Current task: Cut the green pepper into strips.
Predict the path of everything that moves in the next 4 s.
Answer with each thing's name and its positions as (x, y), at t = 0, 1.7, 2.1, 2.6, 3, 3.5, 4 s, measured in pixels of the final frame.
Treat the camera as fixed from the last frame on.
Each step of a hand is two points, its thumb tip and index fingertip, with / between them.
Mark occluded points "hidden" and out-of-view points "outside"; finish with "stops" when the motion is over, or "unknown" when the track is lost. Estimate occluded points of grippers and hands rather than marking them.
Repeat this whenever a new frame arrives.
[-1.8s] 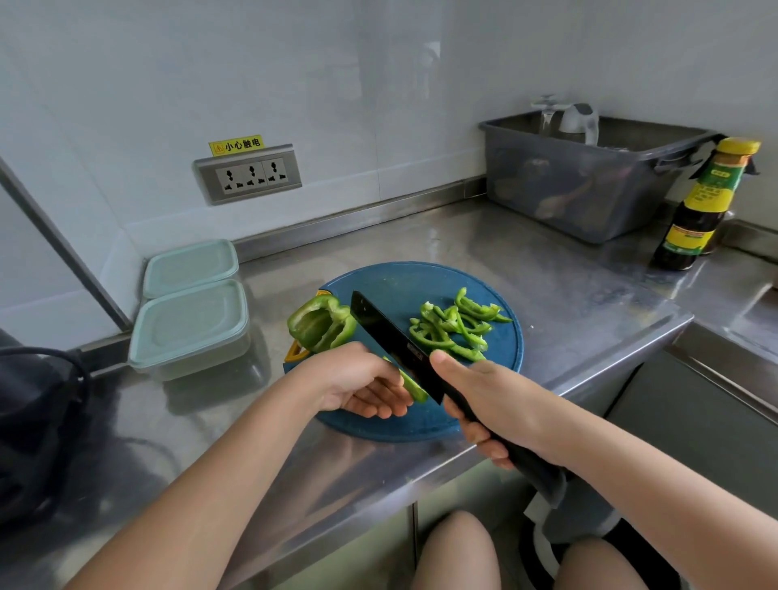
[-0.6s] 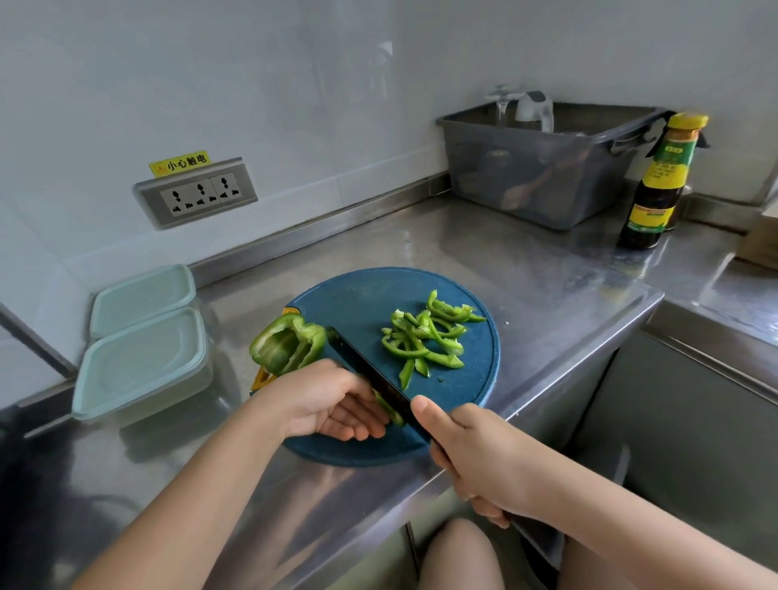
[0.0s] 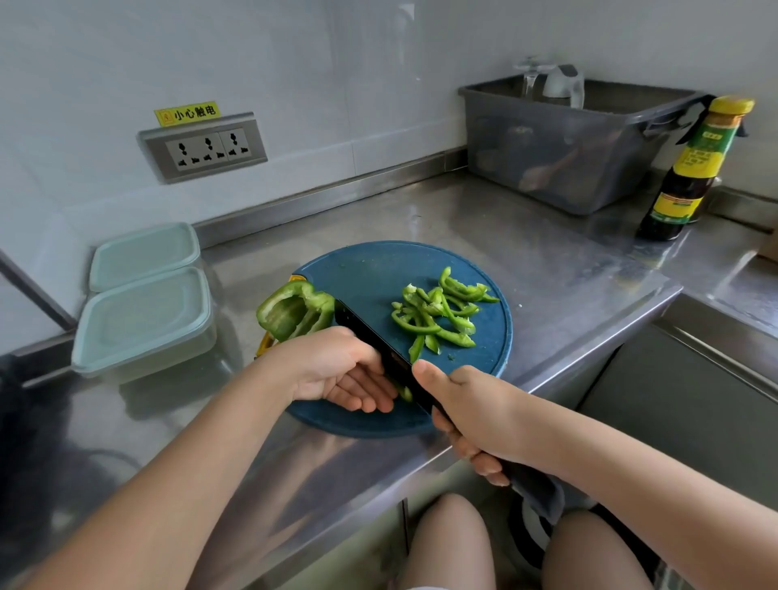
black kitchen knife: (391, 358) (361, 319) (393, 320) (393, 381) (429, 318) (377, 370) (379, 345)
green pepper half: (295, 311) (295, 311) (295, 311) (306, 308) (305, 317) (289, 336) (326, 364)
small green pepper piece: (402, 389) (380, 375) (370, 374) (370, 392) (370, 392) hidden hidden
left hand: (381, 373)/(393, 393) (383, 357)/(362, 333) (368, 332)/(365, 326) (313, 290)/(285, 251) (311, 364)/(308, 282) (299, 379)/(281, 307) (349, 399)/(323, 329)
right hand: (412, 362)/(444, 423) (378, 317)/(386, 358) (408, 311)/(430, 367) (410, 375)/(432, 457) (448, 307)/(464, 368) (400, 358)/(423, 425) (403, 356)/(434, 426)

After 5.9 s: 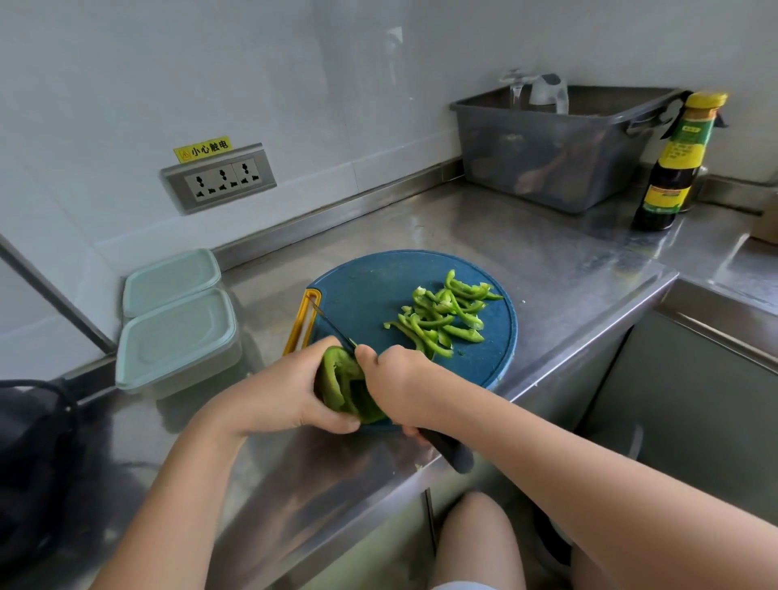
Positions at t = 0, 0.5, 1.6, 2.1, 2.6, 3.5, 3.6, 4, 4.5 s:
black kitchen knife: (345, 339) (370, 334) (352, 348) (350, 346) (348, 336) (348, 344) stops
green pepper half: (344, 384) (347, 368) (344, 370) (343, 368) (334, 368) (339, 369) (340, 368) stops
left hand: (358, 427)/(348, 375) (364, 406)/(345, 355) (368, 404)/(369, 321) (365, 409)/(370, 325) (354, 417)/(340, 365) (364, 403)/(344, 312) (364, 399)/(346, 302) (367, 405)/(332, 304) (375, 402)/(359, 298)
right hand: (387, 371)/(386, 333) (393, 361)/(441, 421) (368, 370)/(398, 429) (360, 370)/(386, 426) (375, 363)/(367, 350) (360, 374)/(399, 429) (360, 377)/(399, 432) (358, 385)/(397, 436) (361, 379)/(399, 435)

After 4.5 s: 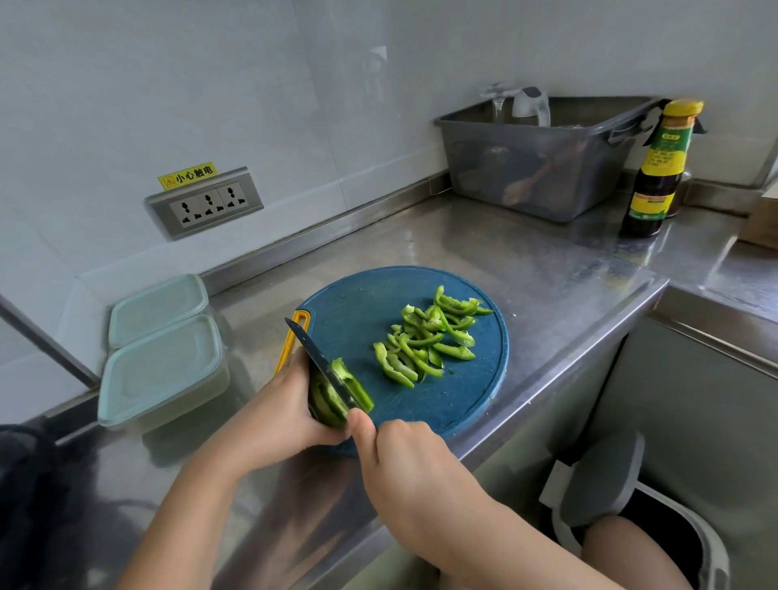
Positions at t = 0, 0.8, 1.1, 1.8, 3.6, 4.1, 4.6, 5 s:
black kitchen knife: (328, 372) (330, 368) (331, 364) (367, 362) (316, 360) (334, 365) (313, 350) (331, 359)
green pepper half: (332, 397) (329, 392) (327, 389) (324, 384) (317, 387) (324, 387) (319, 386) (318, 389)
left hand: (364, 428)/(344, 321) (362, 427)/(333, 362) (358, 423)/(334, 367) (341, 423)/(326, 364) (353, 413)/(322, 362) (350, 416)/(319, 368) (345, 417)/(323, 351) (338, 435)/(329, 369)
right hand: (347, 407)/(387, 466) (349, 393)/(377, 447) (355, 393)/(365, 432) (379, 360)/(402, 419) (357, 403)/(347, 383) (358, 377)/(381, 429) (352, 367)/(357, 390) (341, 375)/(351, 406)

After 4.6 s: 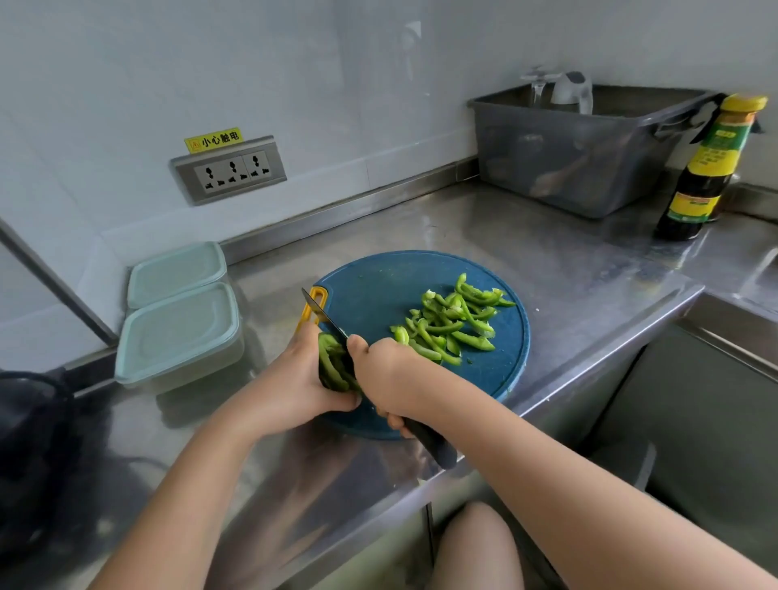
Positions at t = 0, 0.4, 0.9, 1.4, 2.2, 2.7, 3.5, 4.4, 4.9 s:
black kitchen knife: (333, 327) (349, 338) (352, 331) (375, 325) (351, 358) (340, 355) (340, 351) (322, 341) (329, 331)
green pepper half: (334, 364) (334, 367) (333, 355) (349, 371) (337, 368) (333, 368) (334, 367) (319, 364) (321, 371)
left hand: (358, 397)/(341, 330) (352, 414)/(346, 348) (355, 394)/(335, 332) (368, 404)/(338, 337) (366, 398)/(346, 342) (357, 389)/(346, 354) (356, 395)/(342, 360) (337, 381)/(344, 358) (336, 393)/(338, 359)
right hand: (370, 348)/(375, 371) (358, 355)/(365, 387) (370, 344)/(387, 372) (395, 348)/(433, 411) (371, 399)/(416, 451) (366, 396)/(406, 452) (370, 393)/(409, 452) (338, 376)/(375, 429) (365, 348)/(369, 373)

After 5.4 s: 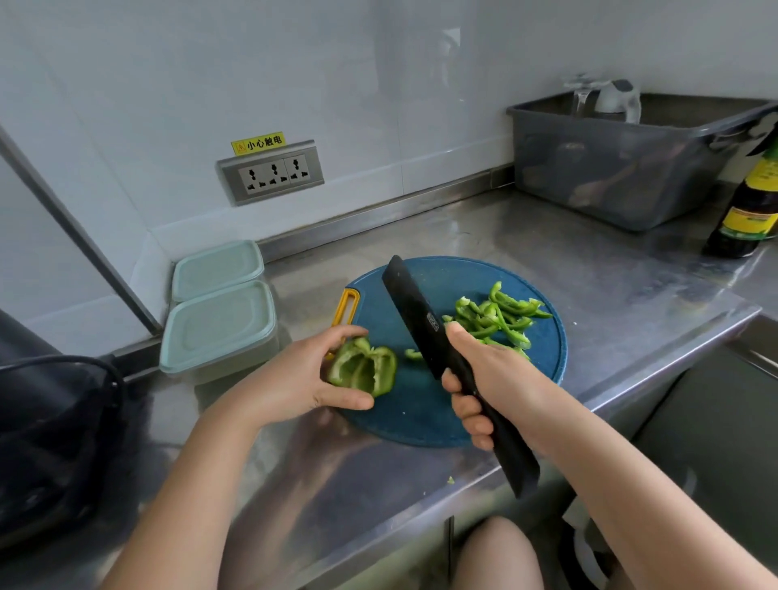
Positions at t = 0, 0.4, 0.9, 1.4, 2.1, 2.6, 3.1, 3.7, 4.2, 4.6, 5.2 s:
black kitchen knife: (428, 332) (388, 328) (361, 365) (361, 369) (360, 354) (354, 331) (378, 333) (365, 370) (360, 375) (368, 372) (354, 338)
left hand: (381, 411)/(377, 334) (390, 405)/(379, 334) (389, 389)/(374, 376) (386, 384)/(382, 380) (390, 390)/(370, 374) (387, 397)/(370, 366) (380, 408)/(368, 349) (383, 384)/(387, 370) (377, 384)/(383, 383) (382, 393)/(387, 375) (385, 393)/(375, 371)
right hand: (443, 323)/(452, 385) (418, 362)/(454, 427) (416, 446)/(437, 463) (420, 448)/(435, 462) (379, 390)/(419, 447) (398, 357)/(392, 379) (397, 328)/(410, 386) (389, 425)/(438, 467) (422, 466)/(437, 477) (391, 418)/(436, 468) (388, 368)/(401, 414)

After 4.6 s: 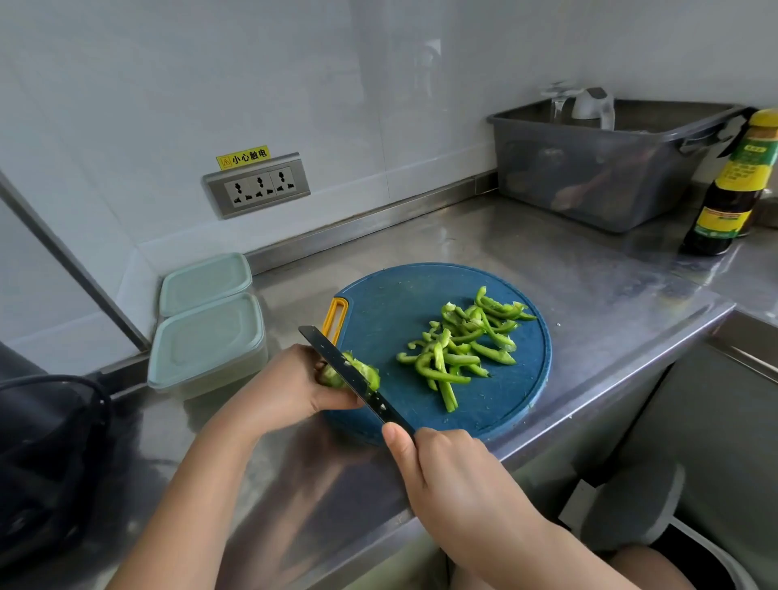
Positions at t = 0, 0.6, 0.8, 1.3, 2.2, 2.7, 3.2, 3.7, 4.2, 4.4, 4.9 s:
black kitchen knife: (355, 380) (340, 346) (339, 344) (411, 332) (352, 389) (355, 377) (342, 351) (358, 347) (429, 331) (380, 335) (351, 376)
left hand: (370, 399)/(375, 381) (373, 400)/(364, 378) (370, 409)/(353, 382) (376, 397)/(354, 350) (370, 401)/(369, 377) (374, 391)/(374, 382) (373, 382)/(370, 370) (365, 406)/(358, 370) (372, 395)/(362, 351) (370, 392)/(359, 350) (378, 391)/(373, 385)
right hand: (378, 424)/(424, 472) (375, 375)/(389, 420) (379, 363)/(378, 388) (425, 334)/(449, 395) (393, 459)/(442, 483) (383, 420)/(429, 465) (370, 375)/(394, 425) (370, 342)/(391, 399) (443, 320)/(450, 377) (404, 361)/(446, 421) (392, 437)/(436, 470)

